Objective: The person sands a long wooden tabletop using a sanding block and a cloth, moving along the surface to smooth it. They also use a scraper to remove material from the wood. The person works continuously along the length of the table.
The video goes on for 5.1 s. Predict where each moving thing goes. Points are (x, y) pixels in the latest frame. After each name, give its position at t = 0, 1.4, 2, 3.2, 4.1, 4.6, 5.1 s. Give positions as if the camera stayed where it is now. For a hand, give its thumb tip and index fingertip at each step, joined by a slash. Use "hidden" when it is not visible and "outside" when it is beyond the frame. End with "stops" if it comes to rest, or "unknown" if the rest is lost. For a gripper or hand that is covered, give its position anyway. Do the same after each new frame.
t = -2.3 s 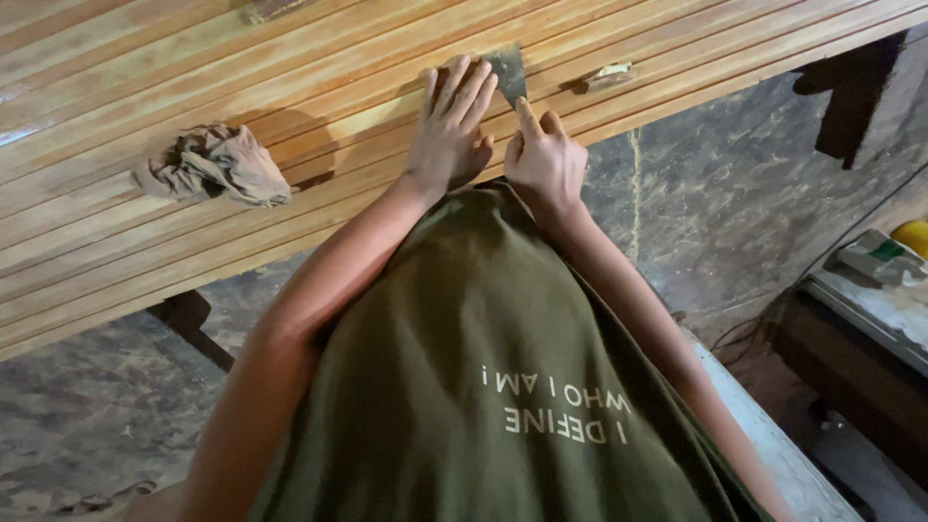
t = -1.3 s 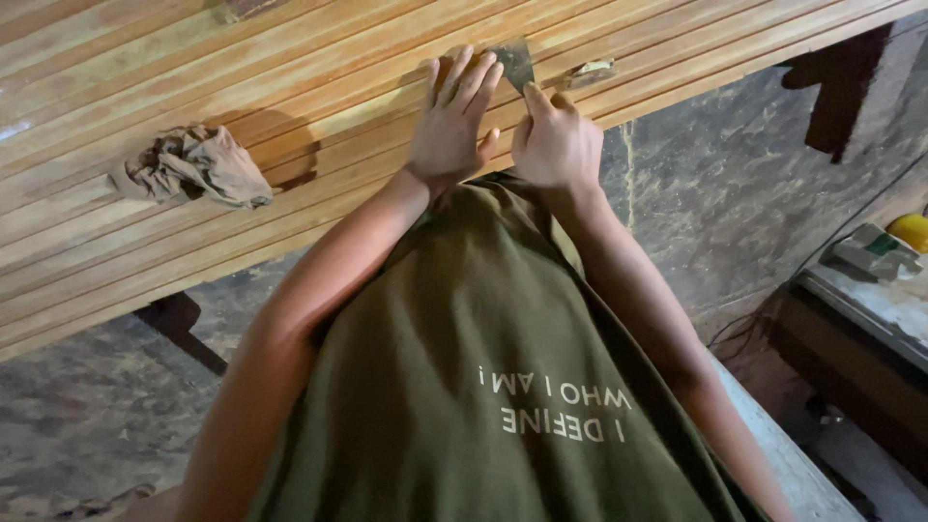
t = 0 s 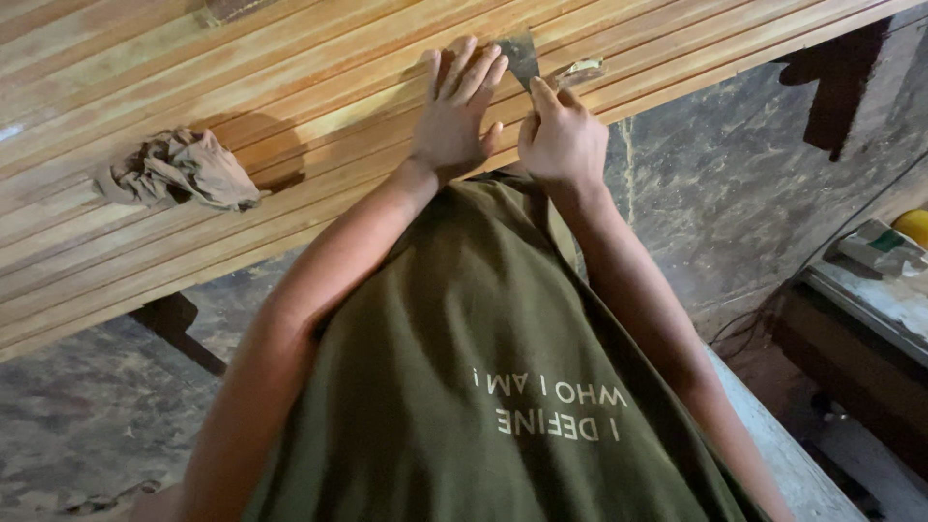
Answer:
metal scraper: (525, 67) (548, 55) (552, 49) (550, 51) (567, 45) (578, 40) (568, 44)
left hand: (497, 129)/(499, 57) (513, 123)/(522, 48) (517, 109)/(529, 38) (518, 114)/(524, 42) (534, 115)/(542, 33) (541, 112)/(549, 30) (533, 105)/(545, 32)
right hand: (534, 110)/(534, 75) (558, 100)/(557, 65) (559, 104)/(562, 67) (557, 102)/(560, 64) (574, 99)/(577, 62) (589, 86)/(589, 53) (580, 93)/(581, 63)

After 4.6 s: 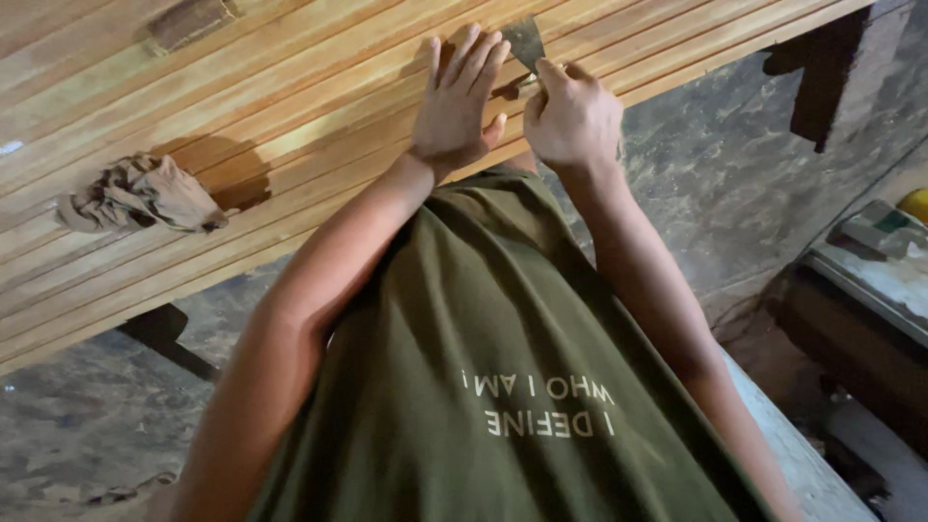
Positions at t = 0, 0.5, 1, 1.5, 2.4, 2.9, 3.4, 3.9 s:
metal scraper: (529, 51) (522, 53) (532, 52) (537, 46) (527, 55) (522, 58) (513, 59) (505, 63)
left hand: (502, 122)/(501, 41) (495, 114)/(499, 41) (502, 122)/(504, 44) (513, 118)/(510, 37) (500, 125)/(499, 47) (498, 129)/(494, 50) (490, 125)/(487, 51) (484, 127)/(481, 52)
right hand: (543, 97)/(541, 63) (537, 103)/(537, 72) (543, 101)/(543, 65) (550, 90)/(553, 73) (537, 109)/(536, 72) (534, 107)/(532, 73) (524, 113)/(523, 74) (515, 119)/(515, 80)

